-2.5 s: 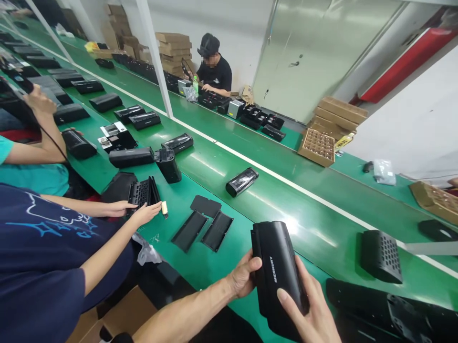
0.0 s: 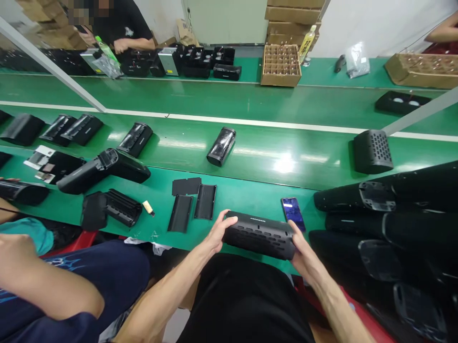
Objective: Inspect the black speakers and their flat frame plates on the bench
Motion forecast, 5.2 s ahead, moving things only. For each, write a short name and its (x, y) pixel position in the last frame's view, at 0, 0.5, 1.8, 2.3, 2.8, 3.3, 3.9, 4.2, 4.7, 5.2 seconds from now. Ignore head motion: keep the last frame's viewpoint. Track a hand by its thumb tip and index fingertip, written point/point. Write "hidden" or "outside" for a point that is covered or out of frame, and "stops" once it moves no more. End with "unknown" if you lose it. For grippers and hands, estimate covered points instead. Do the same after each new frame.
black speaker body: (259, 233) (290, 235) (274, 244) (267, 230) (262, 197) (280, 148) (295, 146) stops
curved black grille plate: (258, 240) hidden (273, 250) (266, 232) (262, 198) (283, 146) (298, 145) stops
curved black grille plate: (205, 201) (205, 201) (205, 201) (205, 201) (205, 201) (207, 205) (230, 207) (254, 228) (260, 249) (262, 252)
left hand: (234, 217)/(231, 211) (249, 228)/(247, 205) unknown
right hand: (291, 236)/(287, 223) (278, 260)/(278, 214) (284, 249)/(282, 244) (281, 252)/(280, 240) (284, 217)/(281, 217) (292, 161)/(289, 167) (245, 208)/(241, 207) (275, 216)/(269, 218) (280, 235)/(276, 233) (281, 238)/(277, 238)

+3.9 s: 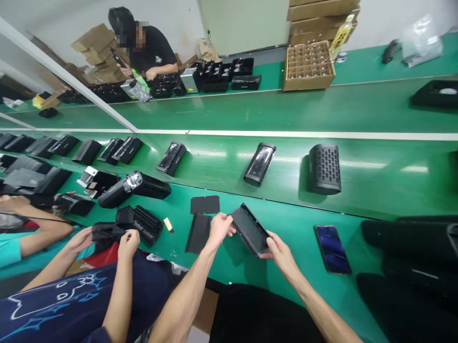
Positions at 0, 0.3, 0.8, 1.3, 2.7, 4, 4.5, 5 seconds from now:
curved black grille plate: (250, 230) (280, 263) (290, 297) (292, 300) (291, 295) (291, 295) (288, 291) (287, 285)
left hand: (234, 215)/(230, 221) (239, 235)/(244, 247) (257, 272)/(261, 273) (259, 278)/(262, 278) (259, 275)/(262, 267) (259, 276)/(264, 264) (259, 275)/(262, 267) (252, 255)/(261, 263)
right hand: (268, 235)/(263, 231) (308, 255)/(300, 254) (317, 286)/(310, 277) (318, 288)/(312, 283) (317, 280)/(310, 278) (321, 286)/(314, 277) (315, 283)/(309, 274) (318, 268)/(306, 270)

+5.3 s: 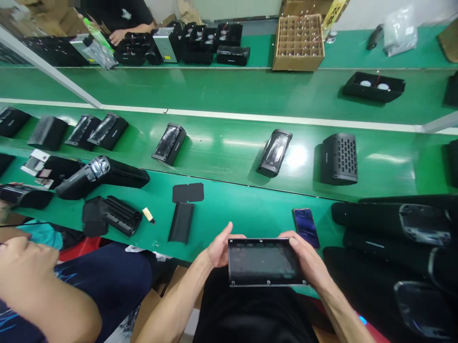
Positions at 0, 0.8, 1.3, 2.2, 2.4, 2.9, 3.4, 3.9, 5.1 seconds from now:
black speaker body: (275, 152) (269, 144) (328, 268) (244, 290) (248, 276) (252, 253) (280, 303) (275, 274) (277, 304)
curved black grille plate: (266, 262) (209, 221) (230, 240) (239, 251) (243, 245) (233, 218) (249, 244) (268, 275) hidden
left hand: (232, 222)/(247, 247) (203, 210)/(227, 205) (208, 234)/(242, 215) (240, 255)/(259, 226) (244, 250)/(262, 227) (248, 235)/(250, 214) (241, 265)/(242, 210) (238, 246)/(236, 215) (236, 291)/(235, 238)
right hand: (287, 236)/(278, 244) (273, 146)/(270, 152) (340, 258)/(291, 227) (267, 259)/(282, 213) (267, 255)/(283, 211) (265, 265)/(308, 238) (304, 299)/(325, 260) (303, 277)/(312, 236) (300, 333)/(306, 277)

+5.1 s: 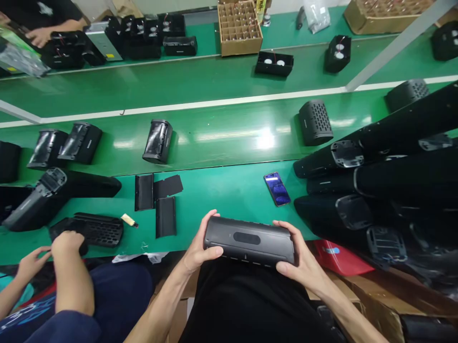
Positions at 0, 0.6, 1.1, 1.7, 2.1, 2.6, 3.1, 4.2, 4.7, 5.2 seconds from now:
black speaker body: (250, 242) (251, 243) (248, 236) (245, 230) (241, 222) (251, 126) (274, 123) stops
curved black grille plate: hidden hidden (247, 253) (245, 228) (241, 220) (254, 122) (278, 120) stops
curved black grille plate: (166, 216) (166, 216) (166, 216) (166, 216) (166, 216) (166, 216) (168, 222) (238, 225) (242, 224) (243, 223)
left hand: (220, 250)/(215, 212) (223, 253)/(217, 216) (221, 237)/(216, 215) (224, 212)/(225, 213) (218, 200)/(222, 205) (168, 196)/(166, 197) (162, 223)/(160, 225) (209, 216)/(214, 221) (216, 220)/(219, 224) (217, 222)/(222, 225)
right hand: (276, 262)/(277, 223) (276, 259)/(278, 223) (269, 242)/(271, 221) (264, 216)/(262, 225) (264, 228)/(259, 222) (259, 137)/(258, 138) (249, 176)/(251, 177) (264, 213)/(265, 221) (262, 212)/(268, 223) (261, 209)/(266, 219)

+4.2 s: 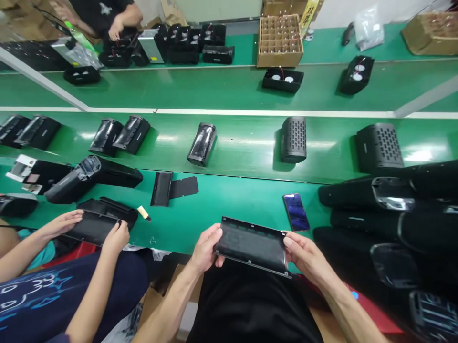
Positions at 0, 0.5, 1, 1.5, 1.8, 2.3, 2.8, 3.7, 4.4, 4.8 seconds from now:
black speaker body: (202, 144) (202, 144) (202, 144) (202, 144) (202, 144) (202, 144) (202, 144) hidden (269, 220) (243, 252)
curved black grille plate: (252, 246) (256, 245) (257, 244) (258, 242) (257, 243) (257, 243) (255, 239) (179, 223) (215, 229) (216, 233)
left hand: (223, 228)/(226, 234) (229, 234)/(231, 237) (230, 236)/(233, 239) (230, 238)/(234, 237) (230, 239)/(235, 237) (229, 238)/(236, 234) (221, 233)/(234, 228) (165, 234)/(190, 207) (205, 226)/(227, 204) (239, 248)/(255, 220)
right hand: (283, 239)/(281, 247) (279, 236)/(284, 249) (279, 232)/(282, 244) (281, 232)/(282, 242) (280, 230)/(281, 240) (281, 232)/(280, 236) (283, 225)/(282, 233) unknown

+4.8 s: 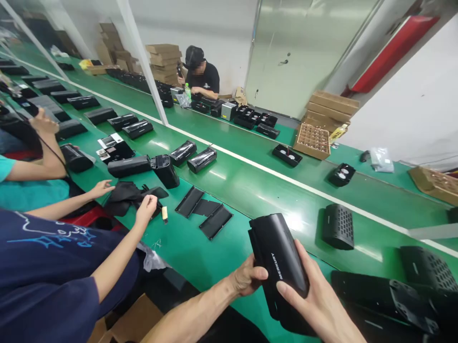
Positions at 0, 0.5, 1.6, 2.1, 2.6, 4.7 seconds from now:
black speaker body: (281, 272) (275, 276) (298, 301) (302, 302) (306, 304) (282, 281)
curved black grille plate: (254, 250) (254, 253) hidden hidden hidden (258, 302)
left hand: (271, 272)/(285, 257) (268, 274)/(279, 258) (251, 276)/(255, 243) unknown
right hand: (281, 278)/(295, 240) (278, 282)/(292, 245) outside/(315, 312) unknown

